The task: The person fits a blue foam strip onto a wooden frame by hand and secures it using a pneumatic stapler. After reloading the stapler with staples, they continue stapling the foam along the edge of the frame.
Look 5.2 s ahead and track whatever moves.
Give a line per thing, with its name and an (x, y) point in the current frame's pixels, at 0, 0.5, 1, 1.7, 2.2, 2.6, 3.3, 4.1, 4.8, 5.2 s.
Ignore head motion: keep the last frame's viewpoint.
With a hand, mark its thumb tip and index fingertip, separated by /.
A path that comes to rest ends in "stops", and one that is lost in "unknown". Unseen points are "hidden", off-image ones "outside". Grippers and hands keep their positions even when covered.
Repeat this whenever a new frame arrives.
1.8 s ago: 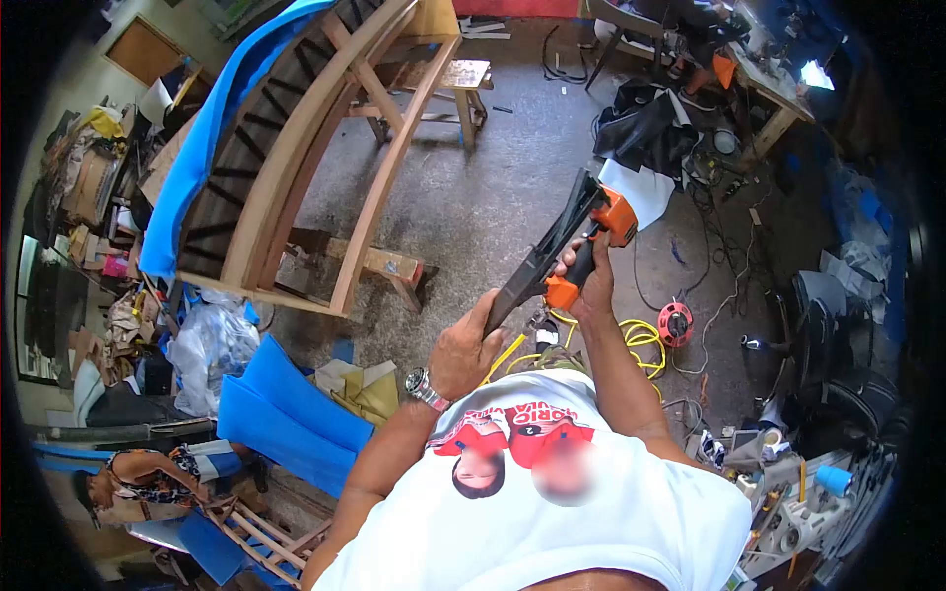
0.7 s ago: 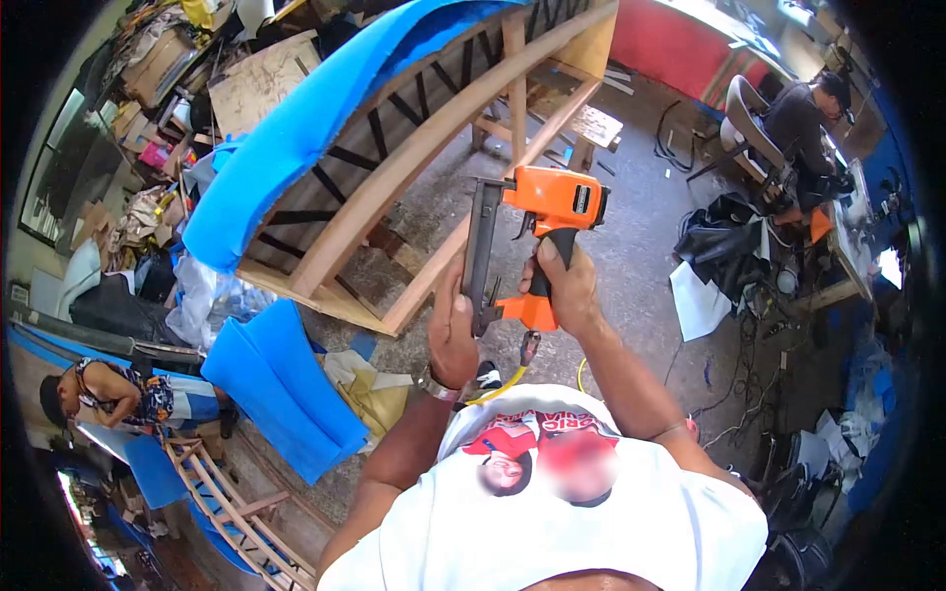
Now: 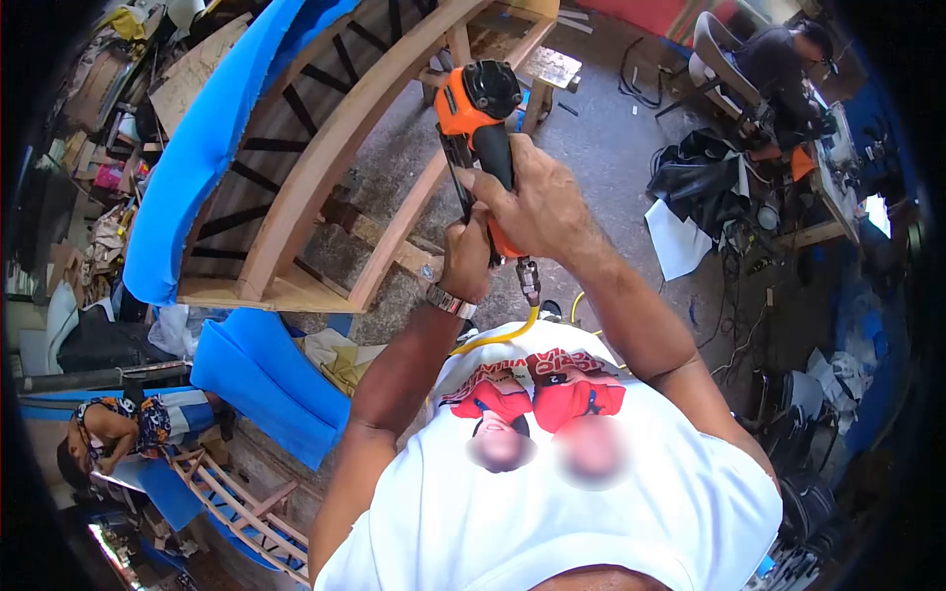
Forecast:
orange pneumatic stapler: (482, 148) (487, 133) (450, 137) (466, 144) (488, 156) (520, 148) (515, 168) (331, 206) (278, 212) (269, 230)
left hand: (482, 197)/(502, 209) (508, 194)/(525, 191) (488, 182)/(527, 189) (480, 195)/(492, 198) (481, 202)/(475, 208) (483, 188)/(462, 173) (136, 102)/(149, 108) (196, 195)/(163, 135) (199, 206)/(160, 136) (202, 211)/(157, 137)
right hand: (467, 194)/(479, 168) (494, 142)/(506, 143) (532, 273)/(541, 177) (541, 213)/(501, 168) (477, 167)/(481, 162) (506, 182)/(498, 159) (511, 195)/(509, 207) (329, 261)/(314, 226) (280, 258)/(278, 221) (275, 266)/(265, 221)

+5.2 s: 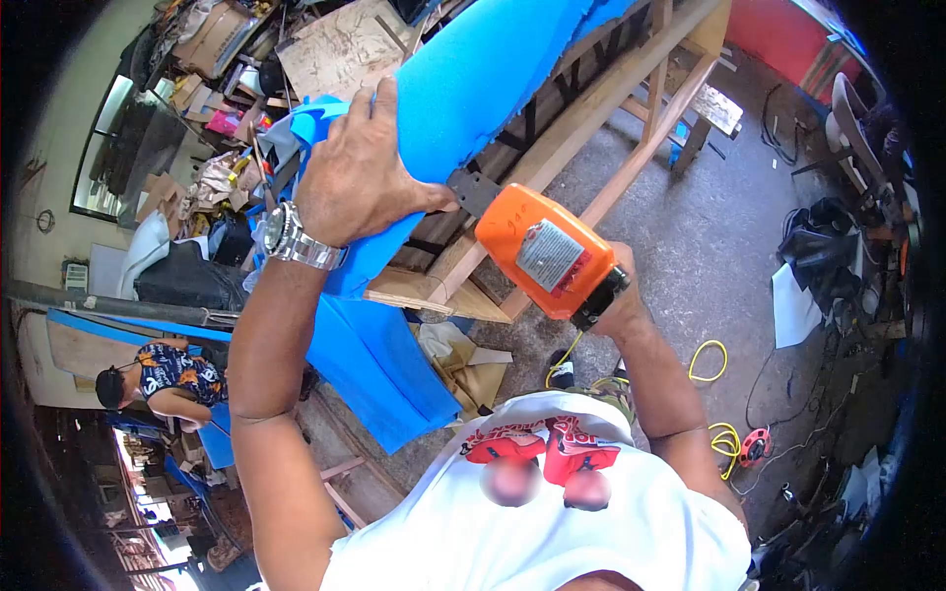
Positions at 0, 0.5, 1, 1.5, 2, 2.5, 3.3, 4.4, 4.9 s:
orange pneumatic stapler: (544, 251) (547, 259) (524, 264) (524, 290) (503, 274) (518, 297) (499, 256) (492, 307) (464, 315)
long blue foam strip: (473, 86) (461, 93) (453, 100) (460, 102) (463, 106) (469, 96) hidden (491, 93) (480, 80)
left hand: (437, 195)/(379, 77) (405, 217)/(380, 91) (389, 234)/(379, 101) (391, 224)/(379, 109) (392, 221)/(379, 109) (381, 240)/(378, 120) unknown
right hand: (541, 295)/(542, 238) (536, 306)/(541, 262) (520, 315)/(525, 269) (511, 335)/(522, 293) (500, 328)/(504, 288) (508, 345)/(507, 313) (492, 330)/(496, 281) (483, 368)/(491, 333) (474, 369)/(468, 347)

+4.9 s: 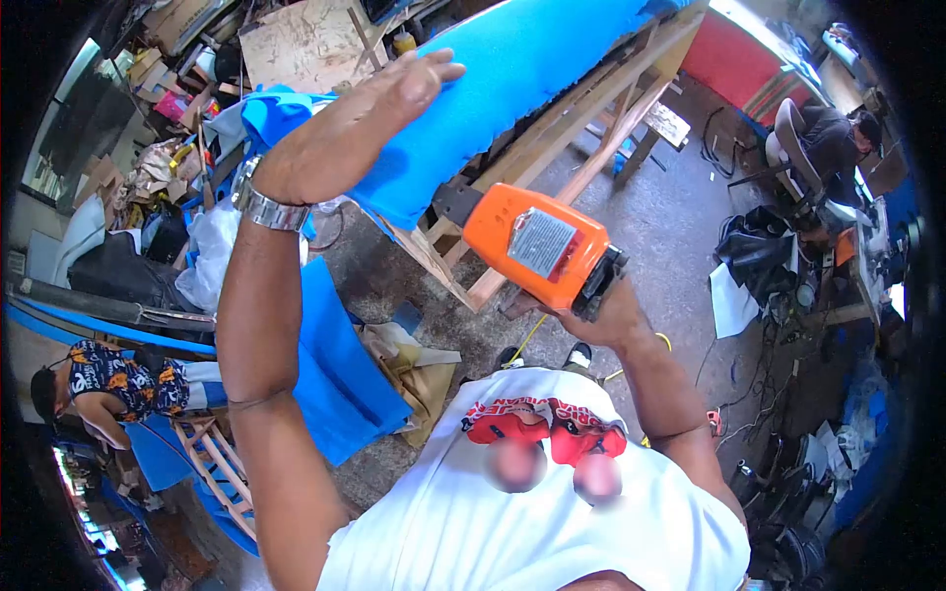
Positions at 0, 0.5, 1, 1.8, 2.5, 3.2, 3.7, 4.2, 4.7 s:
orange pneumatic stapler: (535, 245) (659, 256) (720, 234) (688, 99) (691, 102) (677, 79) (676, 79) (670, 78) (666, 85)
long blue foam strip: (503, 77) (503, 77) (503, 77) (608, 6) (595, 19) (591, 23) (595, 24) (582, 19) (579, 24)
left hand: (417, 79)/(451, 69) outside outside outside (647, 33)/(660, 26) (643, 44)/(657, 24) (656, 46)/(662, 17) (634, 39)/outside (636, 41)/outside
right hand: (542, 303)/(540, 277) (640, 302)/(651, 271) (716, 257)/(718, 240) (684, 117)/(685, 104) (692, 123)/(689, 110) (683, 101)/(686, 90) (682, 103)/(684, 82) (674, 108)/(675, 85) (668, 114)/(672, 96)

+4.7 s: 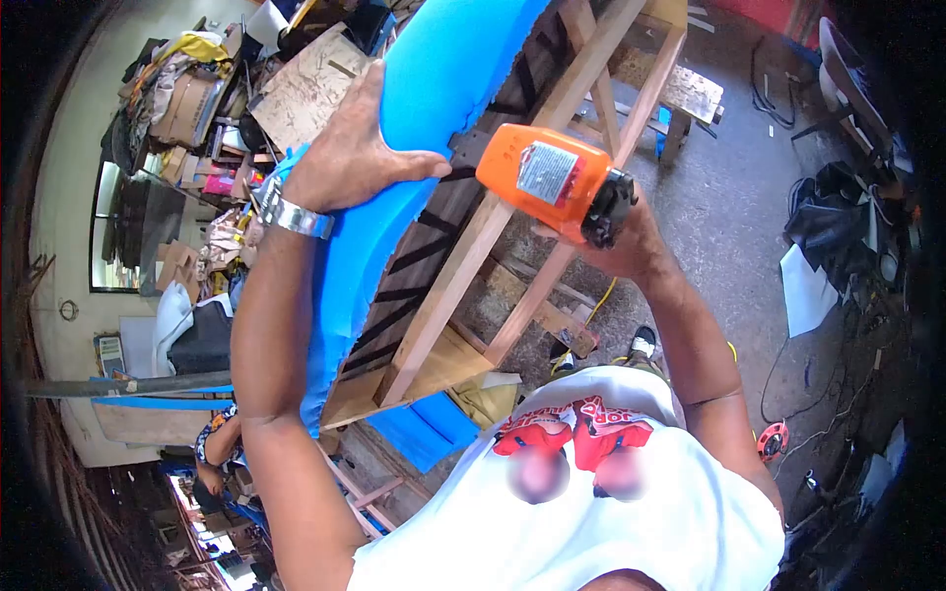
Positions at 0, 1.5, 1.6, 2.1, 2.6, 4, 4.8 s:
orange pneumatic stapler: (547, 180) (536, 228) (528, 230) (515, 228) (504, 245) (491, 283) (470, 319)
long blue foam strip: (417, 126) (408, 159) (406, 161) (389, 176) (379, 193) (366, 220) (367, 229)
left hand: (440, 172)/(389, 60) (421, 207)/(364, 83) (422, 210)/(363, 84) (393, 235)/(351, 112) (383, 239)/(342, 125) (370, 274)/(327, 161) (365, 281)/(322, 180)
right hand: (554, 235)/(557, 200) (546, 281)/(542, 251) (537, 284)/(535, 253) (523, 296)/(521, 247) (524, 297)/(516, 272) (504, 339)/(498, 311) (483, 366)/(478, 337)

